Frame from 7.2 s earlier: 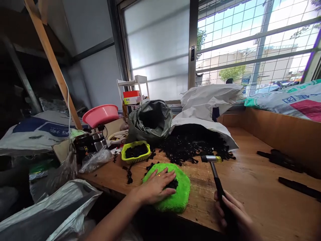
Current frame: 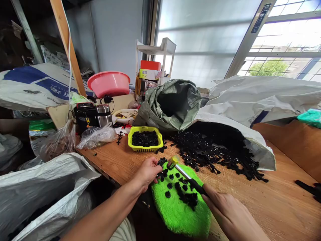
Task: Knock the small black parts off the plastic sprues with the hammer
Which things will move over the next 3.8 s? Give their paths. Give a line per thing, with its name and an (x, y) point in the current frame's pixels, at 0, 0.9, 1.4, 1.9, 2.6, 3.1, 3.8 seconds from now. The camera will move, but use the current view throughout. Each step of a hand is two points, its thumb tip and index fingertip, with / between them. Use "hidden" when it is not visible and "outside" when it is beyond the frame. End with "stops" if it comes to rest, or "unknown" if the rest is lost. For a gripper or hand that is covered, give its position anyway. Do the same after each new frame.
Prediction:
hammer with yellow and black head: (193, 182) (200, 184) (205, 187) (211, 191) (213, 186) (205, 189) (194, 188)
black plastic sprue with parts: (161, 169) (161, 166) (168, 164) stops
left hand: (163, 168)/(159, 165) (163, 165)/(158, 164) (170, 165)/(165, 161) (168, 167)/(163, 161) stops
right hand: (205, 194)/(201, 200) (210, 197)/(205, 206) unknown

